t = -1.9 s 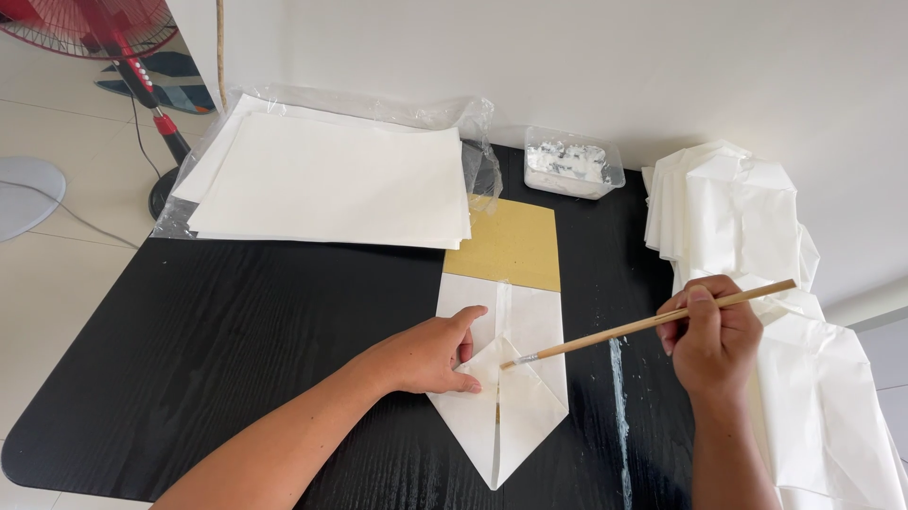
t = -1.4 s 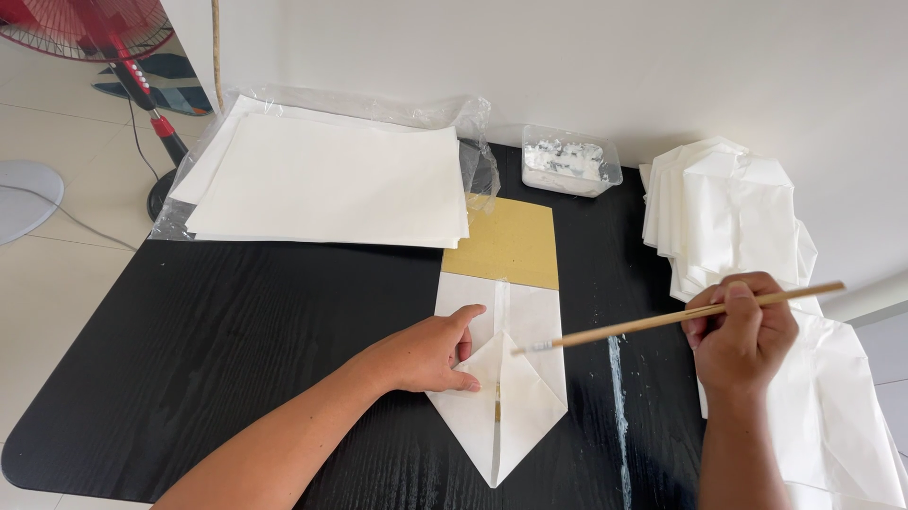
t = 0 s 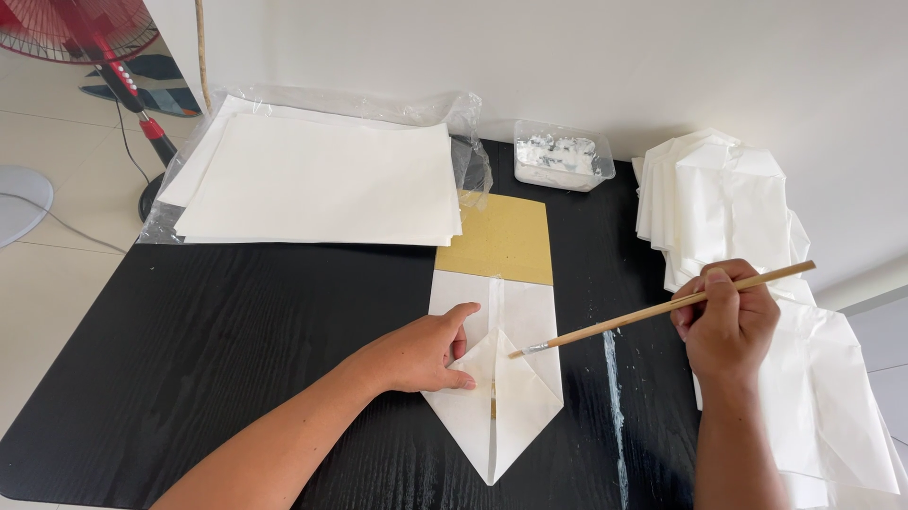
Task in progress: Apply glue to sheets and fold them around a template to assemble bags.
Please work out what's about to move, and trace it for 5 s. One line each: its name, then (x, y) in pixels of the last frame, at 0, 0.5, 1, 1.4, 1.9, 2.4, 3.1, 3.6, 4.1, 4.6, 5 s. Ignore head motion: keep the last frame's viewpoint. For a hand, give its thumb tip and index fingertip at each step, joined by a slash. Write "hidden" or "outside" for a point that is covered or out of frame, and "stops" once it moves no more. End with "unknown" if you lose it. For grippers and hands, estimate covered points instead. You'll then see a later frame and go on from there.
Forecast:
wooden glue brush: (663, 309) (667, 312) (663, 308) (651, 296) (641, 304) (627, 294) (621, 304) (644, 294) (619, 295) (630, 294) (616, 295)
right hand: (716, 273)/(700, 291) (720, 277)/(702, 296) (713, 272)/(698, 290) (709, 268)/(698, 280) (695, 267)/(686, 282) (684, 261)/(672, 272) (672, 266)/(664, 276) (700, 266)/(692, 280) (675, 266)/(666, 275) (689, 264)/(681, 275) (673, 266)/(663, 274)

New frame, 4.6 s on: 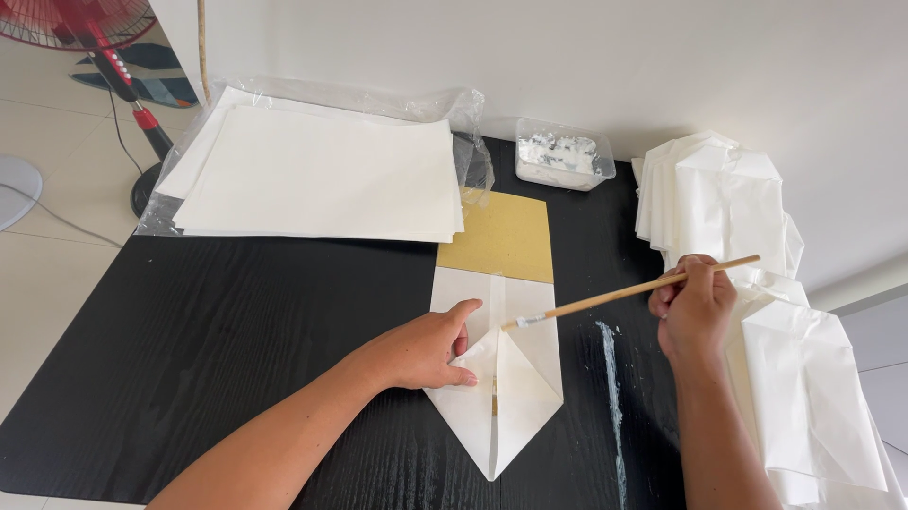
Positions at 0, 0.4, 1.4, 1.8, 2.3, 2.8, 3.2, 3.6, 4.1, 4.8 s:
wooden glue brush: (631, 292) (618, 293) (610, 300) (606, 308) (704, 246) (602, 172) (598, 182) stops
left hand: (469, 383)/(473, 306) (470, 384)/(473, 306) (470, 384)/(472, 302) (468, 385)/(469, 299) (477, 387)/(477, 294) (471, 384)/(476, 305) (472, 385)/(475, 306) (474, 383)/(481, 328) (473, 389)/(482, 373) (472, 411)/(480, 408)
right hand: (689, 263)/(681, 273) (674, 265)/(663, 272) (670, 270)/(656, 281) (666, 274)/(653, 285) (767, 254)/(737, 258) (612, 168)/(603, 170) (581, 231)/(619, 217) (537, 384)/(529, 350) (534, 397)/(523, 379) (494, 406)/(522, 379)

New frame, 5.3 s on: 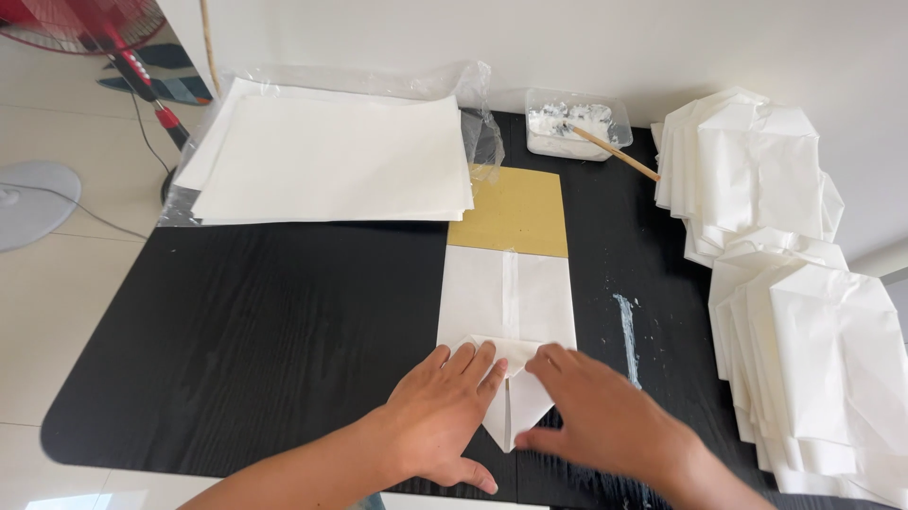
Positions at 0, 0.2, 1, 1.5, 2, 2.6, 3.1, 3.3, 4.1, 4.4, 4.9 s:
wooden glue brush: (610, 150) (610, 150) (610, 150) (610, 150) (610, 150) (610, 150) (610, 150) (610, 150) (631, 132) (687, 131) (671, 148)
folded white paper bag: (508, 340) (504, 352) (496, 409) (496, 410) (495, 415) (499, 413) (501, 404) (498, 389) (521, 330) stops
yellow cardboard template: (509, 211) (509, 222) (508, 280) (507, 289) (507, 289) (507, 289) (507, 289) (501, 272) (511, 206) stops
left hand: (494, 488)/(504, 359) outside/(491, 394) (474, 509)/(485, 462) (458, 500)/(478, 457) (459, 496)/(463, 488) (461, 483)/(484, 457) (497, 458)/(474, 361) (498, 444)/(476, 333) (527, 375)/(523, 306) (532, 410)/(507, 351) (515, 411)/(494, 398)
right hand: (517, 447)/(531, 386) (491, 503)/(519, 400) outside/(478, 508) outside/(500, 507) outside/(522, 498) (527, 506)/(531, 493) (509, 455)/(538, 436) (507, 438)/(536, 424) (643, 124)/(631, 134) (731, 121)/(702, 133) (703, 144)/(689, 146)

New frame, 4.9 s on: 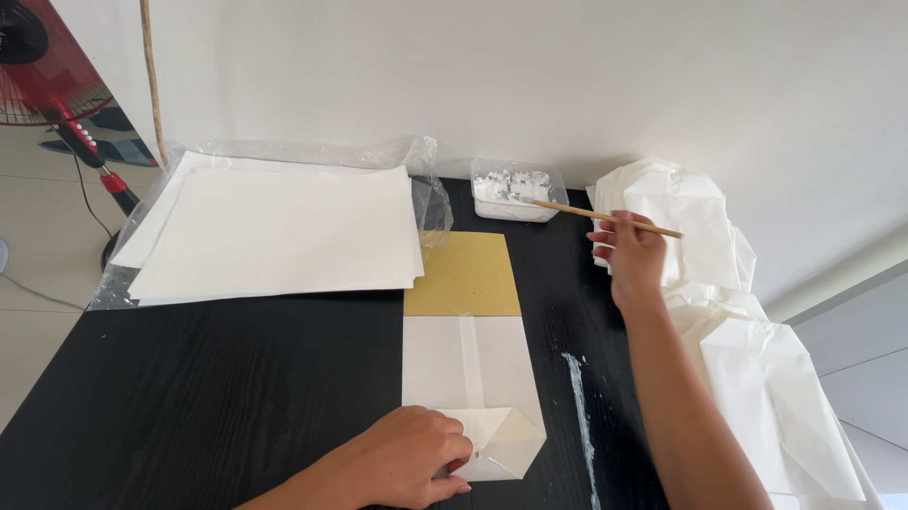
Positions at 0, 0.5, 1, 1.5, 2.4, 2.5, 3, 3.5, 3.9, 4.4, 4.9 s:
wooden glue brush: (599, 217) (584, 185) (591, 189) (619, 262) (598, 379) (597, 386) (596, 388) (608, 396) (593, 398) (606, 403) (595, 395)
left hand: (465, 490)/(444, 476) (468, 493)/(415, 484) (461, 493)/(415, 489) outside/(442, 445) outside/(483, 399) outside/(492, 398) outside/(489, 400) outside/(488, 398) outside/(487, 396) stops
right hand: (624, 215)/(613, 216) (609, 173)/(593, 187) (620, 172)/(596, 194) (684, 247)/(671, 251) (649, 356)/(633, 365) (651, 361)/(637, 370) (663, 359)/(649, 365) (682, 356)/(669, 367) (653, 375)/(640, 388) (689, 359)/(675, 375) (650, 377)/(636, 384)

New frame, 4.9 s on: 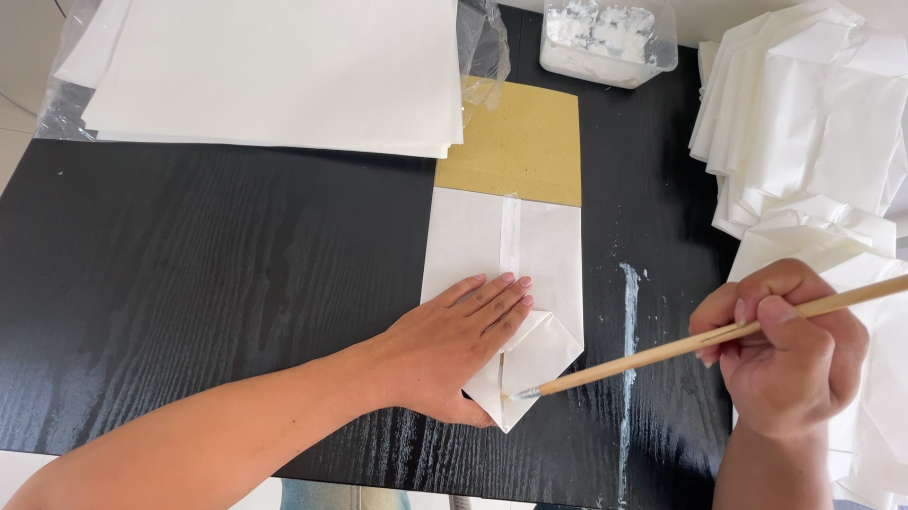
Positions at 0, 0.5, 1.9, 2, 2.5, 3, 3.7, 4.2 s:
wooden glue brush: (707, 340) (723, 355) (700, 309) (693, 309) (738, 316) (735, 376) (729, 407) (726, 420)
right hand: (772, 319)/(745, 323) (847, 318)/(812, 342) (755, 260)/(729, 292) (750, 259)/(724, 294) (793, 269)/(764, 306) (839, 358)/(828, 403) (893, 393)/(854, 393) (899, 398)/(857, 402)

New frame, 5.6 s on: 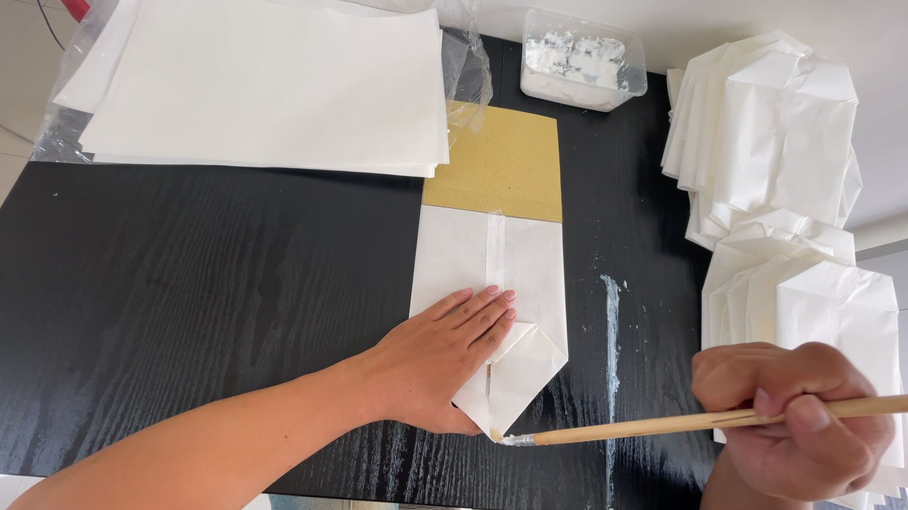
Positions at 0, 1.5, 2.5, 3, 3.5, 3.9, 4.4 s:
wooden glue brush: (705, 422) (712, 419) (710, 393) (682, 352) (684, 368) (664, 360) (659, 366)
left hand: (486, 435)/(515, 315) (489, 433)/(514, 314) (497, 431)/(515, 314) (470, 448)/(504, 304) stops
right hand: (801, 402)/(765, 403) (802, 411)/(784, 427) (853, 326)/(853, 377) (766, 320)/(707, 336) (741, 330)/(699, 356) (724, 333)/(676, 355) (704, 325)/(669, 360)

